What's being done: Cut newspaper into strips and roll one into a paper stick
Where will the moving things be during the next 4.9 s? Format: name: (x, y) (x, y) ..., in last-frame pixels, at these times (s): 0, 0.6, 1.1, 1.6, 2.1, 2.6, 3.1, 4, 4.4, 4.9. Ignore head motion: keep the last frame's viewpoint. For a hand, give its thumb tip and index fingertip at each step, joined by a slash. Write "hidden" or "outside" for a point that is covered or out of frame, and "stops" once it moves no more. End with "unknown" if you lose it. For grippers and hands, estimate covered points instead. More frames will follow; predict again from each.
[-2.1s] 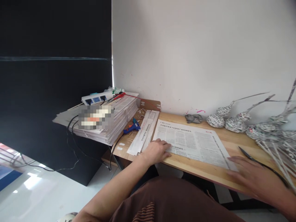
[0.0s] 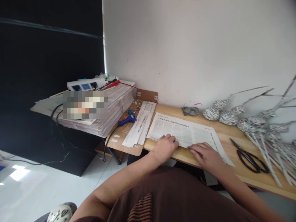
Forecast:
newspaper sheet: (186, 134) (185, 136) (186, 140) (186, 141) (186, 139) stops
left hand: (175, 146)/(175, 146) (161, 149)/(168, 146) (158, 153)/(164, 150) (167, 155)/(170, 150) (166, 147)/(164, 148) (165, 144)/(159, 142) (163, 143)/(160, 134) (158, 140)/(155, 131) stops
right hand: (192, 150)/(188, 149) (209, 160)/(202, 156) (212, 165)/(204, 160) (209, 167)/(204, 161) (212, 160)/(210, 163) (209, 156)/(214, 160) (208, 155)/(220, 161) (207, 156)/(224, 162) stops

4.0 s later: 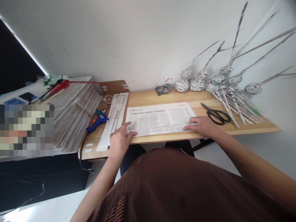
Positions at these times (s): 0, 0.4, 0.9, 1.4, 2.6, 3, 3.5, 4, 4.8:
left hand: (135, 131)/(130, 123) (135, 131)/(130, 124) (134, 132)/(129, 125) (132, 131)/(126, 124) (130, 131)/(128, 126) (130, 132)/(128, 126) (130, 132)/(127, 126) (130, 132)/(128, 127) (130, 133)/(129, 129)

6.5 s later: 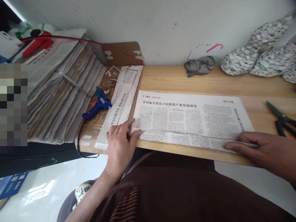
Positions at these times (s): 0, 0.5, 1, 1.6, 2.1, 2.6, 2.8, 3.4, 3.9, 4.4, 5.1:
newspaper sheet: (190, 120) (189, 120) (191, 121) (190, 121) (190, 121) (189, 121) (188, 121) (183, 122) (185, 123) (183, 125) (181, 124)
left hand: (140, 131)/(134, 121) (140, 131)/(133, 122) (134, 136)/(144, 132) (156, 158)/(152, 133) (163, 162)/(165, 136) (168, 161)/(174, 139) (167, 160)/(180, 142) (170, 159)/(180, 143) (175, 155)/(189, 145) (180, 157)/(198, 147) (186, 155)/(216, 152)
right hand: (225, 142)/(251, 153) (225, 143)/(252, 151) (225, 144)/(248, 151) (223, 143)/(249, 151) (223, 143)/(250, 150) (224, 143)/(249, 150) (223, 143)/(248, 150) (226, 143)/(252, 152) (232, 142)/(253, 149) (243, 137)/(249, 139) (264, 138)/(261, 135)

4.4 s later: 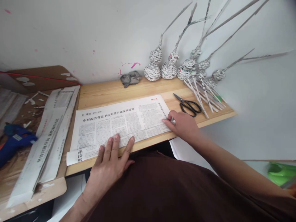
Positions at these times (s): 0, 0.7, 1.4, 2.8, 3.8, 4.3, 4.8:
left hand: (130, 156)/(134, 141) (134, 152)/(145, 138) (133, 151)/(145, 138) (129, 150)/(139, 136) (126, 151)/(135, 136) (125, 151)/(133, 135) (126, 151)/(135, 136)
right hand: (164, 120)/(170, 120) (174, 116)/(174, 115) (158, 149)/(151, 135) (163, 142)/(167, 125) (147, 149)/(143, 133) (159, 143)/(160, 126) (175, 135)/(175, 120)

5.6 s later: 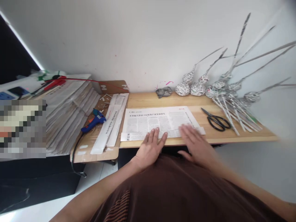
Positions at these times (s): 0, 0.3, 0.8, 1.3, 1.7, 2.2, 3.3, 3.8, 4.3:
left hand: (158, 145)/(165, 134) (153, 146)/(159, 134) (128, 148)/(129, 135) (145, 149)/(151, 137) (131, 148)/(137, 136) (143, 146)/(147, 135) (143, 146)/(149, 135) (142, 148)/(140, 135) unknown
right hand: (181, 149)/(179, 132) (169, 148)/(162, 136) (168, 148)/(162, 135) (169, 148)/(162, 135) (168, 147)/(163, 135) (163, 146)/(153, 137) (168, 145)/(159, 137) (183, 146)/(179, 135) (197, 142)/(194, 131)

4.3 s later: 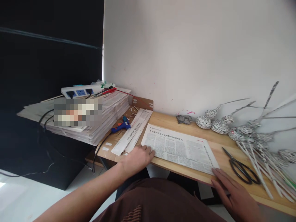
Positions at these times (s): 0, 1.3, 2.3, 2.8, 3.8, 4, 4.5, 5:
newspaper sheet: (179, 149) (167, 132) (168, 133) (167, 133) (163, 132) (163, 131) (162, 128) (161, 129)
right hand: (213, 184)/(212, 170) (176, 160)/(171, 158) (186, 156)/(184, 152) (181, 155)/(179, 151) (202, 158)/(197, 164) (224, 160)/(218, 159) (225, 153)/(217, 149) (199, 141)/(193, 140)

